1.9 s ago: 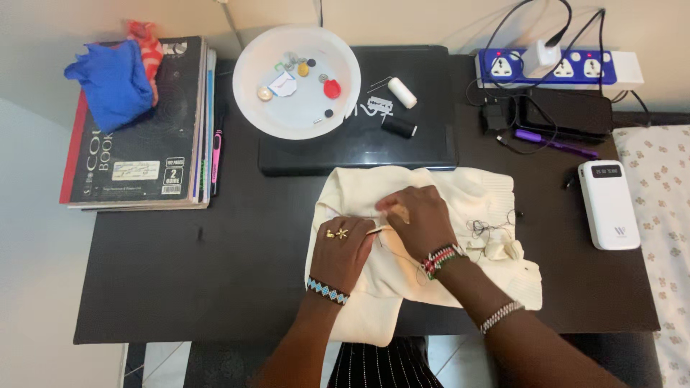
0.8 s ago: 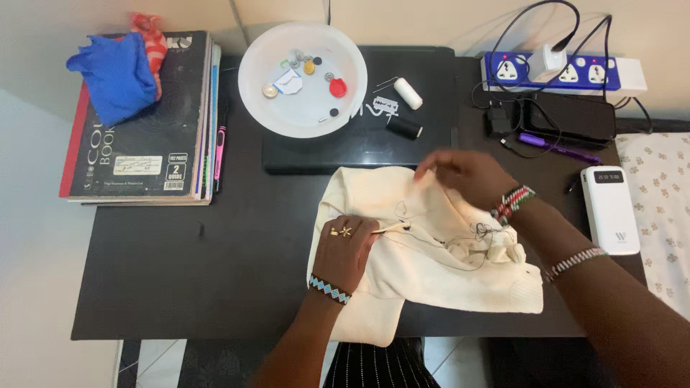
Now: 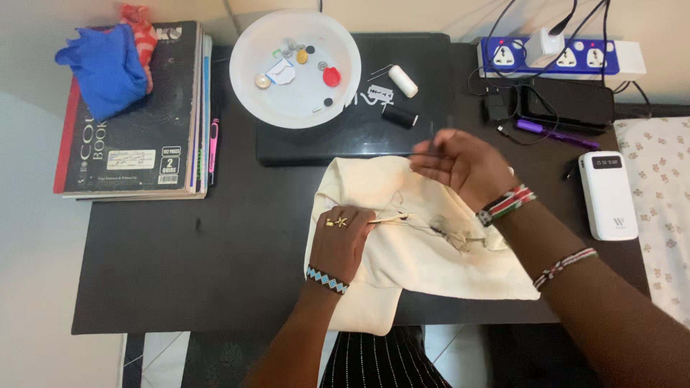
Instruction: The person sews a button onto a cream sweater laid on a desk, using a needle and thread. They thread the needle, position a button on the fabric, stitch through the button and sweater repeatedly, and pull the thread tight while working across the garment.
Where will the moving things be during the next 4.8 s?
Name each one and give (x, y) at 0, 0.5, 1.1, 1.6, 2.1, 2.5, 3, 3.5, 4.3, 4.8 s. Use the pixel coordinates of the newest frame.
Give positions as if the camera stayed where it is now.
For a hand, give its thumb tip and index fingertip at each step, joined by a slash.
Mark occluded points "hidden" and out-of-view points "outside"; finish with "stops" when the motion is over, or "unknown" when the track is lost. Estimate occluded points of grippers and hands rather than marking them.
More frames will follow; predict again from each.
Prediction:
needle with dark thread: (403, 190) (425, 199) (444, 175) (436, 196) (434, 199) (435, 199) (433, 197) (431, 195) (432, 207) (434, 211)
left hand: (376, 223)/(376, 213) (376, 223)/(373, 213) (373, 222)/(370, 213) (371, 221)/(368, 210) (371, 221)/(367, 211) (369, 222)/(366, 212) (370, 220)/(367, 207) (371, 221)/(370, 209) (366, 217)/(364, 204) (369, 215)/(367, 203)
right hand: (437, 134)/(426, 142) (440, 168)/(440, 168) (416, 221)/(421, 210) (491, 218)/(483, 217) (564, 223)/(540, 246) (563, 248)/(550, 248) (424, 236)/(419, 226) (415, 219)/(405, 224) (471, 245)/(465, 235) (482, 235)/(472, 237)

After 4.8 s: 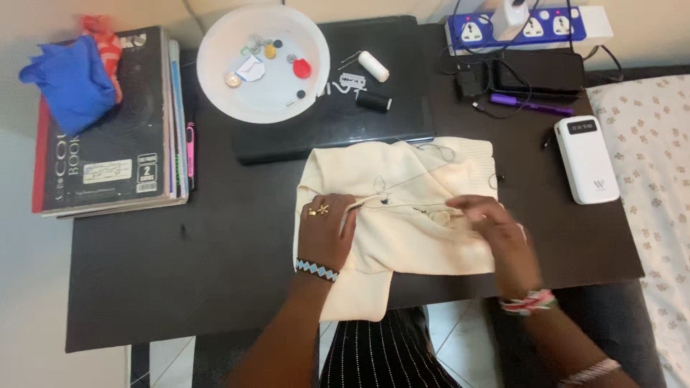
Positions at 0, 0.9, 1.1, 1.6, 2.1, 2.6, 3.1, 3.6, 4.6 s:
needle with dark thread: (420, 196) (423, 208) (424, 210) (425, 213) (408, 178) (375, 195) (388, 191) (379, 191) (380, 182)
right hand: (470, 215)/(460, 218) (544, 229)/(540, 233) (528, 238)/(535, 230) (553, 238)/(557, 245) (429, 202)/(418, 192) (386, 189)/(384, 182) (389, 206)/(407, 206) (385, 196)/(398, 188) (389, 146)/(383, 161)

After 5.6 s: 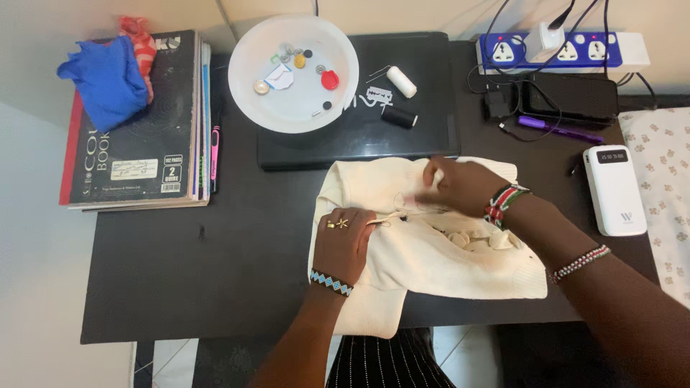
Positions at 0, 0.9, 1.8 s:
needle with dark thread: (408, 199) (440, 185) (465, 206)
left hand: (378, 222)/(377, 211) (375, 223)/(379, 213) (370, 229)/(368, 223)
right hand: (409, 198)/(433, 193) (461, 147)/(481, 158) (518, 212)/(514, 209)

